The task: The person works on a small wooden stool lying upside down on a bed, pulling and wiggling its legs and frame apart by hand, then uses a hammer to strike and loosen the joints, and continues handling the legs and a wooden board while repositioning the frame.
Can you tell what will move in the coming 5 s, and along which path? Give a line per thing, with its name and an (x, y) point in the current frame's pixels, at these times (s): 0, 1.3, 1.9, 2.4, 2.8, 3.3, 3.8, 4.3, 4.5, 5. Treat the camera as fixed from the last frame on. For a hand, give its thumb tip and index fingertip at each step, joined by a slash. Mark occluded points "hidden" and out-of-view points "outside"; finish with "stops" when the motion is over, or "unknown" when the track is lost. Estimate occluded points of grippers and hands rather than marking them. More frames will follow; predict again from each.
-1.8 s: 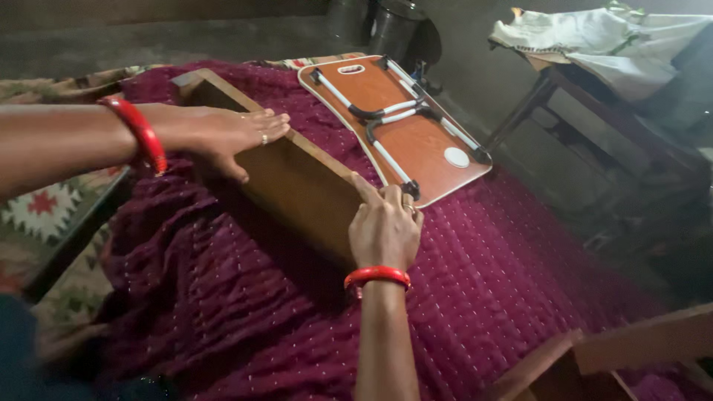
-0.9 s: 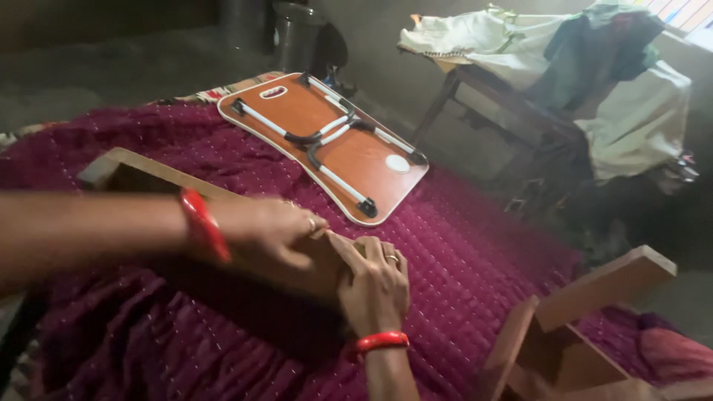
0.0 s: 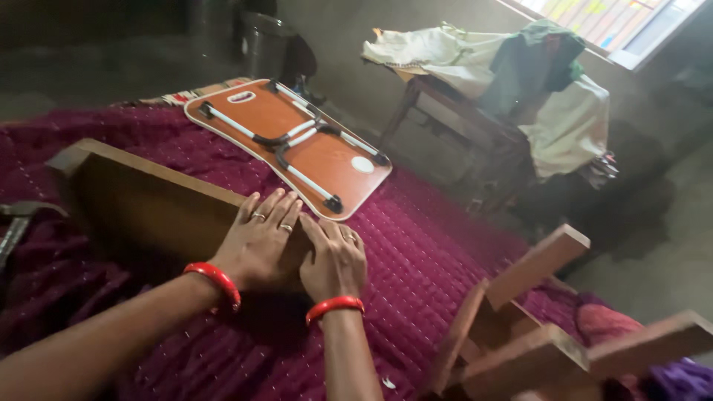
low yellowish wooden board seat: (184, 223) (171, 224) (210, 232) (218, 236) (216, 231) (292, 272) stops
left hand: (298, 265)/(299, 200) (265, 273)/(283, 202) (213, 231)/(241, 173) (231, 239)/(246, 172) (224, 224)/(239, 190) (291, 248)/(312, 225) (295, 254)/(314, 224) (299, 248)/(321, 219) (299, 244)/(318, 220) (288, 242)/(314, 221)
right hand: (314, 248)/(307, 214) (299, 265)/(318, 202) (301, 273)/(321, 204) (306, 267)/(325, 203) (324, 255)/(326, 217) (390, 289)/(392, 265) (382, 289)/(397, 269) (381, 289)/(400, 268) (381, 289)/(399, 266) (376, 292)/(396, 269)

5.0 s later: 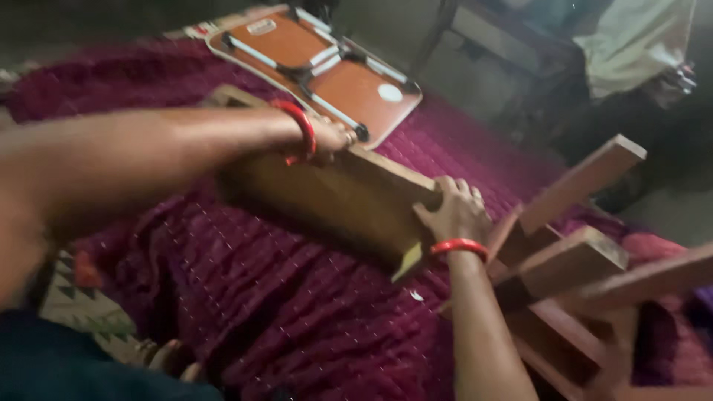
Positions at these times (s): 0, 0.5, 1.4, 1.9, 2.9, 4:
low yellowish wooden board seat: (332, 189) (333, 182) (296, 169) (300, 165) (315, 173) (328, 186)
left hand: (326, 159)/(352, 140) (320, 159)/(349, 144) (349, 198)/(380, 154) (365, 222)/(406, 169) (363, 229)/(408, 174) (274, 162)/(321, 145)
right hand: (415, 211)/(437, 189) (415, 211)/(437, 191) (418, 211)/(428, 181) (435, 222)/(436, 184) (410, 218)/(421, 178) (398, 215)/(421, 180)

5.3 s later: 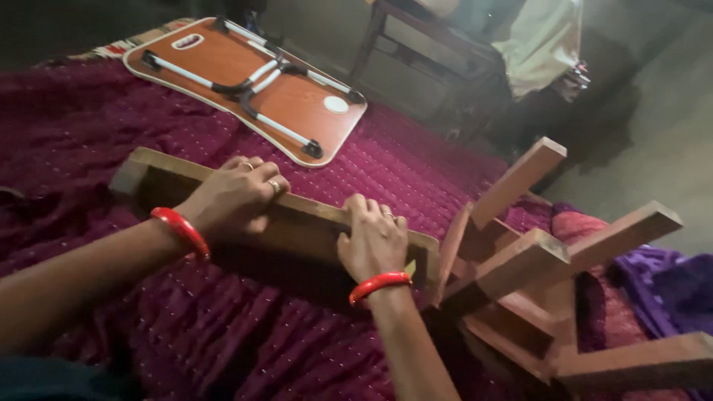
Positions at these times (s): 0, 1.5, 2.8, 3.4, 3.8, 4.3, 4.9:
low yellowish wooden board seat: (278, 234) (48, 151) (198, 172) stops
small reddish-brown wooden stool: (518, 290) (518, 290) (518, 290) (582, 321) (619, 319) (647, 339) (447, 248)
left hand: (261, 214)/(281, 188) outside/(31, 159) (386, 246)/(386, 210) (551, 288)/(580, 237) (598, 290)/(610, 248) (617, 270)/(610, 233) (330, 121)/(333, 139)
right hand: (348, 232)/(351, 207) (164, 174)/(139, 157) (490, 208)/(500, 179) (680, 327)/outside outside outside (544, 238)/(530, 254)

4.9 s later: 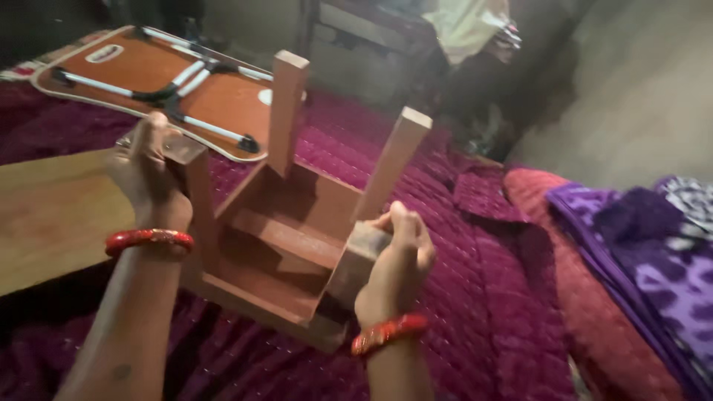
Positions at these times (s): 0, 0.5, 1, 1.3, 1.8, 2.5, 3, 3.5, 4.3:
small reddish-brown wooden stool: (287, 239) (280, 221) (300, 220) (304, 228) (286, 238) (294, 238) (341, 261) (316, 268) (249, 252)
left hand: (159, 121)/(165, 140) (207, 131)/(226, 142) (297, 171)/(306, 180) (305, 165)/(309, 183) (307, 172)/(312, 191) (301, 164)/(306, 181) (308, 186)/(330, 172) (302, 171)/(298, 176) (222, 223)/(228, 200)
right hand: (404, 211)/(390, 230) (395, 207)/(386, 225) (475, 196)/(474, 205) (482, 192)/(484, 204) (328, 226)/(333, 202) (302, 240)/(290, 236) (305, 225)/(319, 187) (270, 231)/(273, 209) (195, 125)/(196, 123)

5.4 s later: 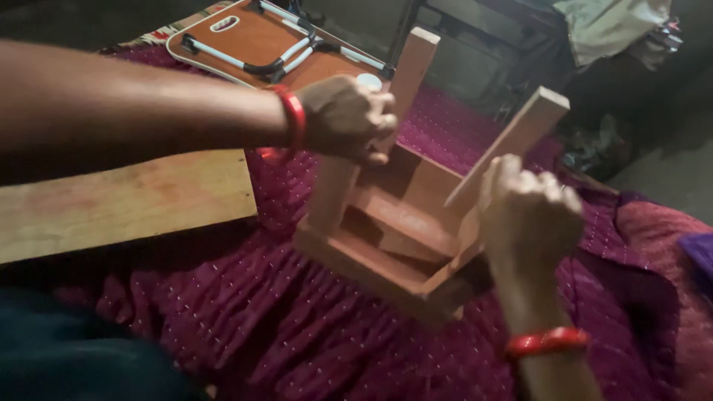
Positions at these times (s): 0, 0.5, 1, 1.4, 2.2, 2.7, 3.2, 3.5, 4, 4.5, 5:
small reddish-brown wooden stool: (399, 221) (406, 224) (431, 239) (412, 217) (416, 218) (410, 218) (411, 217) (413, 219) (408, 215) (408, 220) (427, 240)
left hand: (382, 166)/(371, 129) (399, 179)/(373, 159) (379, 164)/(413, 148) (365, 275)/(376, 240) (368, 273)/(369, 258) (367, 269)/(373, 254) (369, 270)/(378, 257) (372, 274)/(378, 258) (366, 275)/(370, 260) (360, 263)/(364, 260) (357, 204)/(359, 185)
right hand: (497, 162)/(507, 183) (496, 183)/(501, 190) (496, 209)/(503, 212) (380, 249)/(408, 223) (390, 263)/(390, 270) (387, 288)/(391, 271) (381, 282)/(389, 268) (382, 283)/(388, 270) (378, 265)/(378, 256) (369, 268)/(363, 247) (363, 213)/(377, 173)

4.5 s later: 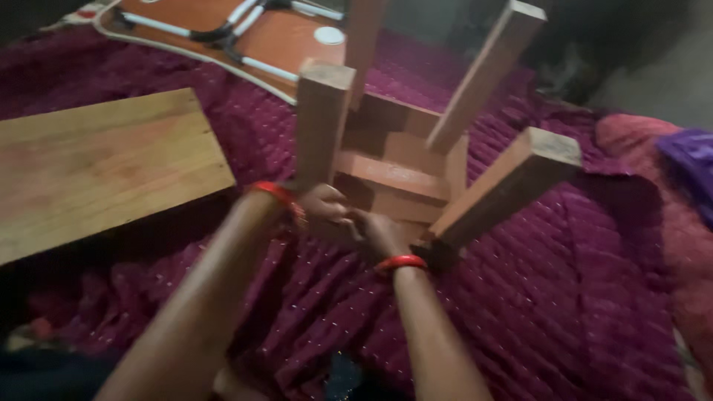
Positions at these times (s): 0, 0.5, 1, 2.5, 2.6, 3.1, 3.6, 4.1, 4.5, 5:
small reddish-brown wooden stool: (388, 169) (405, 185) (404, 182) (420, 172) (413, 182) (400, 164) stops
left hand: (341, 220)/(346, 217) (323, 154)/(325, 134) (328, 98)/(332, 69) (355, 129)/(354, 73) (356, 137)/(353, 79) (348, 161)/(291, 86) (346, 170)/(333, 163) (346, 176)/(334, 160) stops
right hand: (354, 225)/(345, 204) (332, 164)/(343, 118) (308, 194)/(340, 136) (351, 182)/(367, 119) (354, 188)/(363, 126) (326, 243)/(342, 193) (347, 225)/(330, 204) (344, 215)/(343, 204) (382, 232)/(388, 225) (374, 227)/(367, 217)

